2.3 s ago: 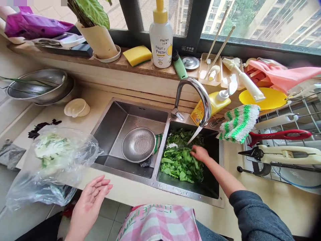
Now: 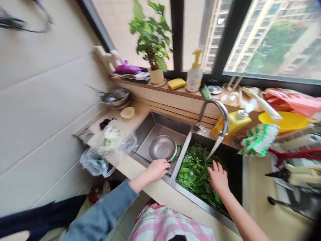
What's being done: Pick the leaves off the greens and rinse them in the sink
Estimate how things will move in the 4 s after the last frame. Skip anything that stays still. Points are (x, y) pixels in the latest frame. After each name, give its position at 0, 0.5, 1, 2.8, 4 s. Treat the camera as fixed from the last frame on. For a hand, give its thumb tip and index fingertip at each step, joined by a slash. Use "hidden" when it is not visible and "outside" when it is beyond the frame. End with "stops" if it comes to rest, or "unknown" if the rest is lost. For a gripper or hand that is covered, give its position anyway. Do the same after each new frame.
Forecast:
cauliflower head: (112, 136) (112, 136) (113, 135) (143, 143) (164, 141)
clear plastic bag: (114, 143) (114, 143) (119, 142) (135, 146) (148, 150)
leafy greens: (200, 174) (192, 171) stops
left hand: (170, 171)/(173, 169) (161, 148)/(163, 146) (107, 136)/(99, 130) unknown
right hand: (212, 179)/(208, 168) (118, 216)/(97, 206) (150, 167)/(151, 167) (131, 148)/(140, 141) (155, 144)/(165, 143)

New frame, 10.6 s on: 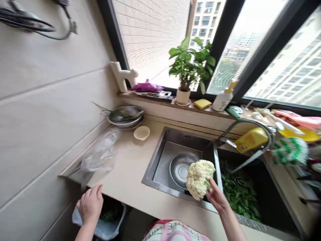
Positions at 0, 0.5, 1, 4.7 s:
cauliflower head: (200, 178) (192, 172) (190, 171) hidden
curved chrome faucet: (251, 123) (251, 123) (251, 123) (226, 127)
left hand: (101, 188)/(101, 183) (185, 182)/(177, 162) (186, 173)/(194, 172) unknown
right hand: (210, 181)/(206, 176) (200, 176)/(201, 174) (222, 177)/(216, 176) (218, 138)/(218, 130)

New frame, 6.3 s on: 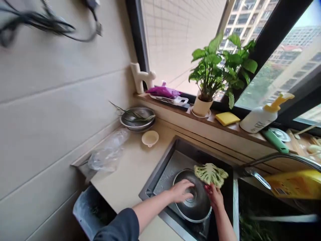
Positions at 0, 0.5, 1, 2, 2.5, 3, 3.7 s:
cauliflower head: (211, 175) (212, 194) (186, 180) stops
large steel colander: (137, 117) (137, 117) (137, 117) (174, 127) (140, 119) (139, 124) (139, 124)
bunch of green onions: (131, 114) (131, 114) (131, 114) (170, 124) (136, 118) (136, 121) (136, 121)
large steel mixing bowl: (139, 127) (139, 127) (139, 127) (124, 132) (114, 157) (143, 166) (216, 222)
stack of smaller steel bowls: hidden hidden hidden (125, 131) (115, 156) (145, 164) hidden
right hand: (213, 184)/(213, 186) (213, 198)/(216, 201) (168, 138)/(169, 140) (180, 137)/(183, 135) (145, 124)/(145, 122) (162, 177)/(163, 174) outside/(248, 227)

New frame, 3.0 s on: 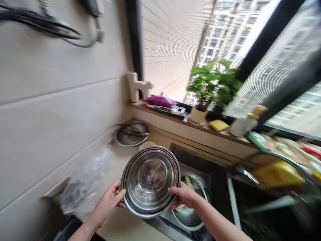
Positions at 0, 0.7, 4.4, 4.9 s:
large steel mixing bowl: (150, 182) (218, 222) (146, 223) (141, 202)
stack of smaller steel bowls: (151, 179) hidden hidden (192, 155)
left hand: (129, 190)/(126, 192) (206, 228)/(202, 213) (118, 205)/(119, 206) (130, 141)/(131, 142)
right hand: (171, 190)/(170, 187) outside/(249, 223) unknown

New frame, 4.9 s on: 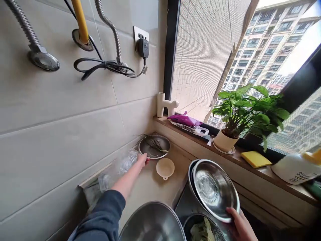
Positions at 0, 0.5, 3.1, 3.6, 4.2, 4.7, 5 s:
large steel colander: (154, 147) (148, 134) (147, 142) stops
bunch of green onions: (154, 144) (149, 129) (226, 162) outside outside outside outside
stack of smaller steel bowls: (214, 189) (162, 146) (156, 164) stops
left hand: (148, 154)/(149, 155) (132, 144)/(130, 144) (223, 144)/(215, 139) outside/(299, 240) (301, 240)/(286, 232) (287, 230)/(280, 228) outside/(278, 238)
right hand: (227, 208)/(227, 205) (167, 148)/(170, 147) outside outside outside outside outside

